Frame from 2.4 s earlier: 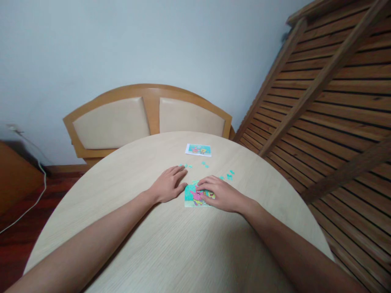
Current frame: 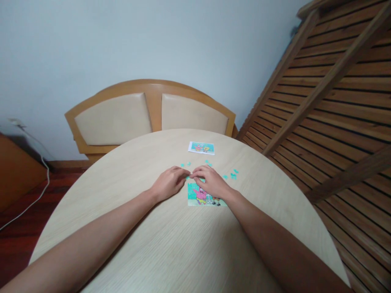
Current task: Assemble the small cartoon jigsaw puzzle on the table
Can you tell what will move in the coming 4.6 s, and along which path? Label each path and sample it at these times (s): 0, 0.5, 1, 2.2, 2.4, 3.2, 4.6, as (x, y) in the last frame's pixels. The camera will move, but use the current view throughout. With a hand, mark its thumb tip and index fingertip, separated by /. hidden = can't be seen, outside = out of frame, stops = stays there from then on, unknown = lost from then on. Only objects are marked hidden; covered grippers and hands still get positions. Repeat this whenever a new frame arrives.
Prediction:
left hand: (184, 180)/(191, 177) (187, 180)/(190, 176) (189, 179)/(190, 177) (187, 180)/(189, 179) (187, 181)/(190, 179) (189, 179)/(190, 175) (191, 183)/(193, 185)

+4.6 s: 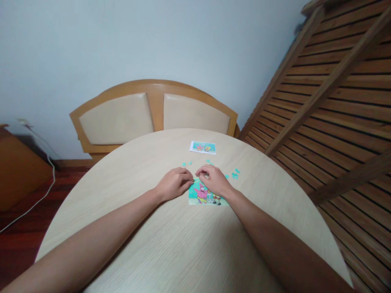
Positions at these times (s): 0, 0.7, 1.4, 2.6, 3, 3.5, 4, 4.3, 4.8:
small turquoise puzzle piece: (191, 163) (189, 168) (187, 173) (188, 174) (190, 173) (192, 178) (191, 180) stops
left hand: (192, 183)/(195, 184) (193, 183)/(195, 169) (187, 176)/(191, 171) (190, 178)/(192, 170) (188, 173)/(189, 171) (191, 176)/(191, 178) (189, 178)/(191, 180) stops
right hand: (200, 175)/(196, 177) (202, 166)/(198, 169) (197, 173)/(194, 175) (191, 178)/(190, 178) (193, 174)/(192, 173) (198, 179)/(195, 177) (197, 186)/(192, 180) stops

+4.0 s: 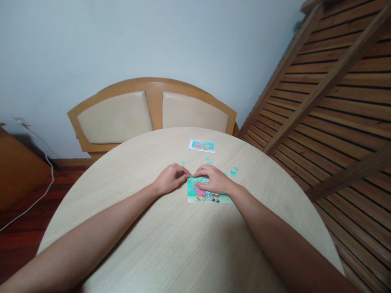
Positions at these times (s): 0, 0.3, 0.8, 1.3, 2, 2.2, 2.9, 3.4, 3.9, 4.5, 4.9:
small turquoise puzzle piece: (183, 163) (183, 163) (183, 163) (183, 163) (182, 169) (182, 171) (184, 172) (197, 178) (208, 177) stops
left hand: (188, 176)/(190, 177) (189, 177)/(191, 178) (189, 179)/(190, 179) (189, 178)/(190, 174) (183, 172)/(184, 166) (183, 172)/(184, 166) (184, 173)/(187, 167) (195, 180)/(194, 170) (203, 200)/(208, 188) (201, 207)/(210, 199) (201, 206)/(210, 199)
right hand: (196, 184)/(191, 178) (195, 184)/(191, 179) (195, 185)/(192, 179) (196, 185)/(190, 180) (194, 186)/(188, 182) (192, 186)/(187, 180) (207, 196)/(201, 183) (203, 179)/(199, 173) (210, 175)/(205, 174) (210, 179)/(206, 177) (208, 181)/(204, 180)

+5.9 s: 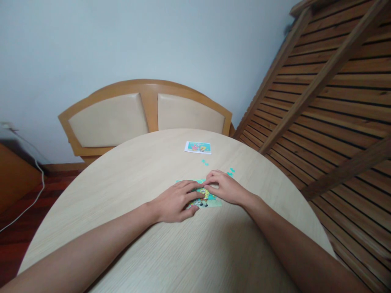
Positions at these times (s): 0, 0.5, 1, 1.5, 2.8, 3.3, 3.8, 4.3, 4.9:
small turquoise puzzle piece: (229, 174) (229, 174) (229, 174) (227, 174) (215, 181) (210, 190) (210, 193) stops
left hand: (197, 209)/(207, 198) (197, 208)/(206, 194) (197, 207)/(205, 194) (197, 205)/(201, 195) stops
right hand: (205, 186)/(202, 187) (237, 170)/(233, 170) (232, 172)/(230, 171) (227, 174)/(226, 174) (215, 180)/(212, 179) (209, 190)/(209, 190) (209, 194)/(209, 193) stops

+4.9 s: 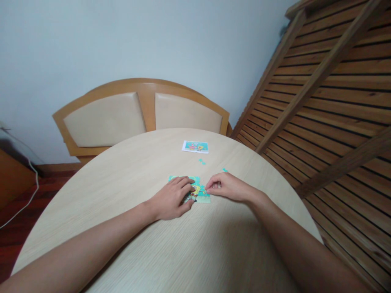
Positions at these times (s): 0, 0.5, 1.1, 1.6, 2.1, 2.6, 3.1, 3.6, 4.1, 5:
small turquoise puzzle piece: (218, 175) (218, 175) (218, 175) (217, 177) (214, 178) (212, 183) (207, 186) (206, 187) (205, 187) hidden
right hand: (206, 193)/(206, 192) (206, 192)/(206, 192) (226, 175)/(224, 174) (217, 177)/(217, 175) (214, 180)/(210, 177) (215, 185)/(211, 183) (207, 185)/(206, 185) (207, 186)/(206, 187) (207, 186)/(205, 187) (204, 174)/(200, 164)

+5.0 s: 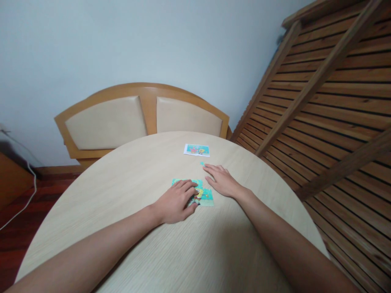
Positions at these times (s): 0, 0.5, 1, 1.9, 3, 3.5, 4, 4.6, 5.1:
small turquoise puzzle piece: (205, 167) (210, 176) (215, 186) (215, 186) (208, 187) stops
small turquoise puzzle piece: (202, 163) (205, 168) hidden hidden hidden hidden hidden hidden (216, 180)
right hand: (206, 177)/(202, 168) (207, 178)/(202, 170) (217, 184)/(213, 185) (215, 189)/(213, 186) (208, 185)/(205, 187) (207, 185)/(203, 184) (207, 185)/(203, 180) (207, 186)/(203, 182) (221, 175)/(219, 175)

